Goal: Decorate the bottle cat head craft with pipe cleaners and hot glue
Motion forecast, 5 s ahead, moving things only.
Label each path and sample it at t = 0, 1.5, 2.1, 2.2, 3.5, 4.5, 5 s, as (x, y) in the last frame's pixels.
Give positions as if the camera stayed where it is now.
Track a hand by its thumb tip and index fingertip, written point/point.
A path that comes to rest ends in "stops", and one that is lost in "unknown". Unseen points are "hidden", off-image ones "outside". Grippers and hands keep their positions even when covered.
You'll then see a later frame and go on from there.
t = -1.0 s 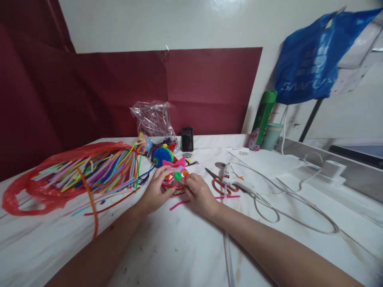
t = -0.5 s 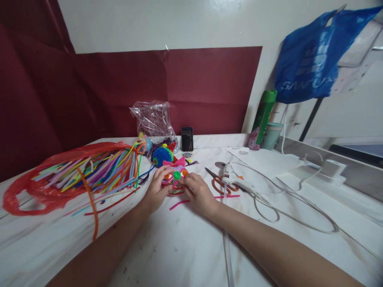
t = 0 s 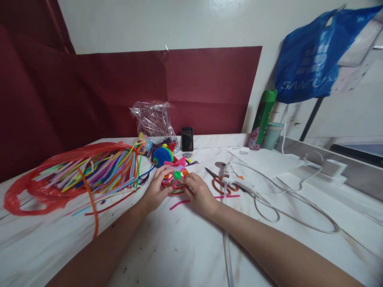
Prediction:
white hot glue gun: (228, 179) (228, 179) (228, 179) (228, 179) (228, 179) (228, 177) (212, 183)
short pink pipe cleaner piece: hidden hidden (183, 180) (183, 180) (184, 195) stops
left hand: (170, 186)/(174, 171) (171, 183)/(171, 168) (175, 188)/(166, 166) (174, 188)/(165, 167) (171, 186)/(162, 166) (172, 188)/(163, 167) (175, 190)/(167, 167)
right hand: (185, 186)/(178, 187) (189, 182)/(187, 167) (184, 185)/(181, 175) (184, 185)/(181, 176) (193, 194)/(193, 197) (239, 184)/(235, 179) (213, 192)/(210, 198)

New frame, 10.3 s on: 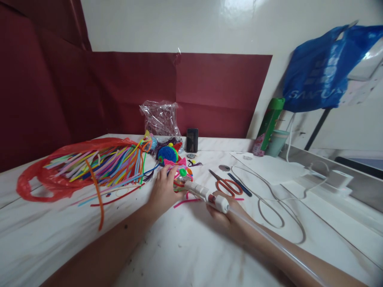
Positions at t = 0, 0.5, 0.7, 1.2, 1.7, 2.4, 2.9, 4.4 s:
white hot glue gun: (207, 195) (208, 195) (208, 194) (209, 192) (210, 192) (209, 192) (231, 175) (230, 181)
short pink pipe cleaner piece: (189, 194) (189, 194) (189, 194) (189, 194) (189, 194) (189, 194) (189, 194) (185, 184)
right hand: (210, 207)/(215, 213) (210, 207)/(216, 212) (211, 205)/(217, 211) (212, 203)/(215, 209) (213, 202)/(217, 209) (213, 203)/(218, 209) (227, 181)/(228, 182) (190, 182)/(191, 185)

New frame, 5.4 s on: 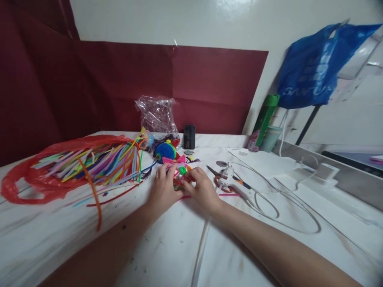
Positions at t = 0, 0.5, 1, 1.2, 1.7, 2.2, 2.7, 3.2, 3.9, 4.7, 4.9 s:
left hand: (181, 186)/(178, 164) (183, 184)/(176, 163) (180, 186)/(175, 164) (180, 185)/(174, 163) (175, 188)/(173, 161) (178, 189)/(167, 160) (175, 178)/(171, 163) (178, 179)/(172, 164) stops
right hand: (184, 180)/(186, 183) (195, 174)/(193, 173) (193, 179)/(190, 181) (192, 178)/(192, 182) (191, 179)/(186, 174) (192, 181)/(186, 173) (185, 179)/(189, 175) (184, 180)/(190, 176) (185, 180)/(190, 176) (184, 182)/(189, 176) (185, 179)/(188, 174)

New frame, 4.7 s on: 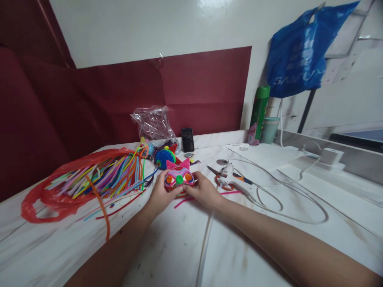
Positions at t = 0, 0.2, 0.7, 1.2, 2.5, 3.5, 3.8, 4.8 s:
left hand: (180, 186)/(170, 170) (178, 185)/(169, 170) (178, 185)/(169, 171) (177, 183)/(169, 170) (157, 175)/(157, 173) (154, 179)/(156, 176) (159, 178)/(159, 175) (157, 176)/(156, 172)
right hand: (183, 186)/(189, 179) (184, 182)/(187, 177) (183, 187)/(187, 177) (185, 183)/(187, 177) (195, 168)/(201, 176) (197, 173)/(197, 178) (197, 188)/(195, 191) (200, 176)/(193, 175)

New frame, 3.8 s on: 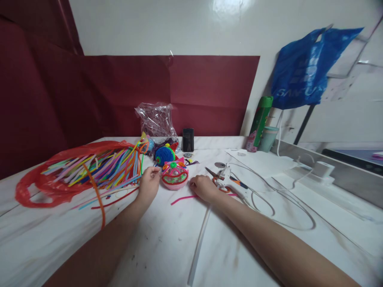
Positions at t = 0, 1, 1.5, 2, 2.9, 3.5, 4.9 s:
pink bottle cat head craft: (175, 176) (175, 176) (175, 176) (175, 176) (177, 174) (181, 176) (184, 180)
right hand: (194, 187)/(192, 190) (199, 176)/(191, 174) (216, 148)/(213, 148) (208, 155)/(205, 155) (189, 184)/(190, 175) (190, 183)/(194, 180) (186, 187)/(193, 179)

